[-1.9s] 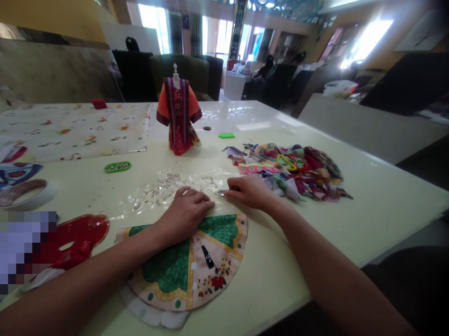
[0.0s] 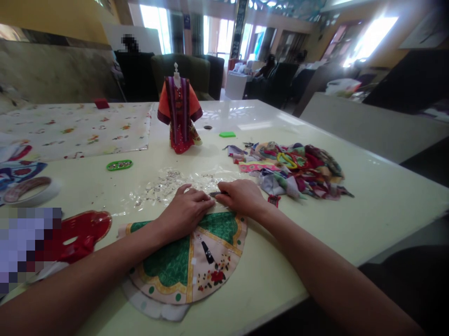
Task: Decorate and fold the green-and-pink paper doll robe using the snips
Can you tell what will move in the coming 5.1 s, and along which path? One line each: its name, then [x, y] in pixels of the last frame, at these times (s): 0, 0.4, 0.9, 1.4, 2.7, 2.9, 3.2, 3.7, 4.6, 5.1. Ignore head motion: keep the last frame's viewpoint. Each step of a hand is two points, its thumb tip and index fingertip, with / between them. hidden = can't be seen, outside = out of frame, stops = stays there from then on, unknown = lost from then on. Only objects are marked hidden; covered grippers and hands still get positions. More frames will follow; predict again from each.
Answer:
small metal snips: [216, 194] [216, 191] [221, 183] [221, 183] [220, 245] [219, 249] [221, 255] [233, 266] stops
left hand: [208, 208]/[218, 206] [208, 208]/[216, 206] [206, 206]/[214, 206] [203, 203]/[215, 196] [201, 212]/[203, 214] [196, 226]/[196, 228] [200, 235]/[199, 236] [208, 253]/[208, 256] [214, 262]/[216, 266] [214, 270]/[217, 273]
right hand: [220, 196]/[225, 195] [219, 193]/[225, 193] [223, 185]/[233, 189] [223, 185]/[236, 188] [222, 250]/[237, 254] [223, 254]/[236, 258] [226, 260]/[239, 266] [236, 273]/[251, 280] stops

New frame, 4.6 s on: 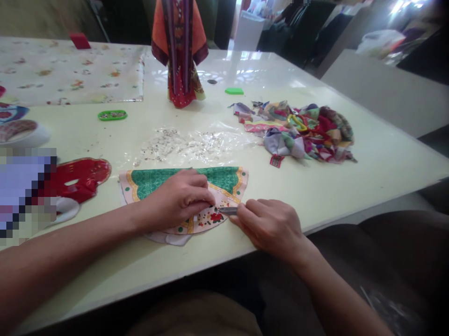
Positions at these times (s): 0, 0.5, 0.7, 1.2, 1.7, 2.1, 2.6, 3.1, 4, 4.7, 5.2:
left hand: [213, 204]/[215, 208] [213, 210]/[215, 214] [213, 210]/[216, 213] [213, 209]/[215, 212] [213, 209]/[216, 213] [213, 209]/[215, 213] [214, 209]/[216, 212] [214, 213]/[211, 214] stops

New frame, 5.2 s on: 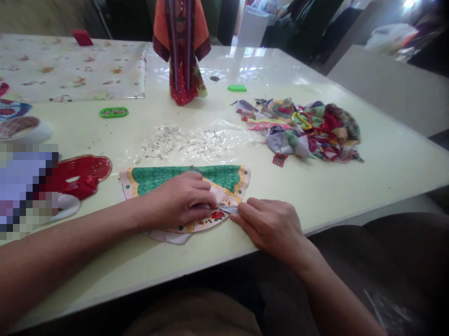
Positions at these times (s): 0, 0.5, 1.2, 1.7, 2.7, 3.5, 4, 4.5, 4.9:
small metal snips: [230, 210] [233, 209] [229, 212] [234, 204] [230, 211] [233, 219] [232, 219] [234, 218] [237, 210]
left hand: [216, 213]/[215, 212] [215, 212]/[215, 211] [216, 212]/[215, 212] [215, 212]/[215, 212] [213, 211]/[218, 211] [214, 215]/[218, 214] [219, 204]/[220, 204] [220, 200]/[218, 207] [226, 196]/[223, 205]
right hand: [234, 214]/[246, 220] [236, 213]/[249, 220] [233, 215]/[244, 220] [238, 210]/[251, 219] [243, 214]/[244, 219] [241, 223]/[253, 230] [238, 224]/[249, 231] [240, 223]/[250, 230] [240, 219]/[245, 210]

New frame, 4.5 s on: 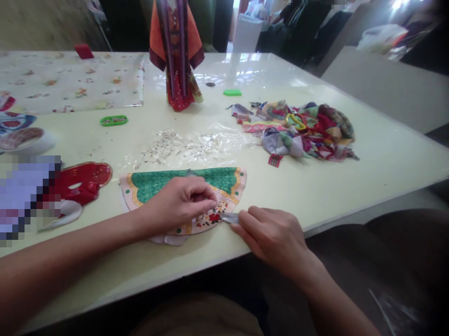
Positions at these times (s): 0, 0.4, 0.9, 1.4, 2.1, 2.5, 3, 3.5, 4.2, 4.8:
small metal snips: [231, 218] [233, 210] [231, 209] [231, 209] [230, 212] [228, 214] [228, 214] [233, 216] [245, 204] [220, 142]
left hand: [217, 202]/[215, 208] [221, 197]/[219, 206] [220, 198]/[217, 207] [219, 199]/[214, 210] [208, 201]/[211, 205] [209, 208]/[211, 213] [210, 210]/[222, 210] unknown
right hand: [237, 224]/[247, 231] [236, 219]/[241, 210] [234, 216]/[238, 209] [234, 216]/[238, 217] [235, 217]/[246, 226] [233, 218]/[243, 225] [232, 217]/[243, 224] [238, 221]/[250, 228] [246, 210]/[259, 217] [222, 142]/[234, 145]

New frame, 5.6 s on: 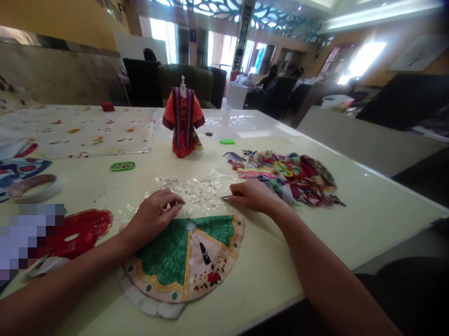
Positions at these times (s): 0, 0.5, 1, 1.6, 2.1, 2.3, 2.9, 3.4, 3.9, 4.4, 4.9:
left hand: [181, 204]/[184, 206] [182, 205]/[185, 207] [194, 207]/[200, 206] [213, 206]/[218, 207] stops
right hand: [229, 198]/[240, 199] [229, 198]/[238, 199] [229, 198]/[235, 197] stops

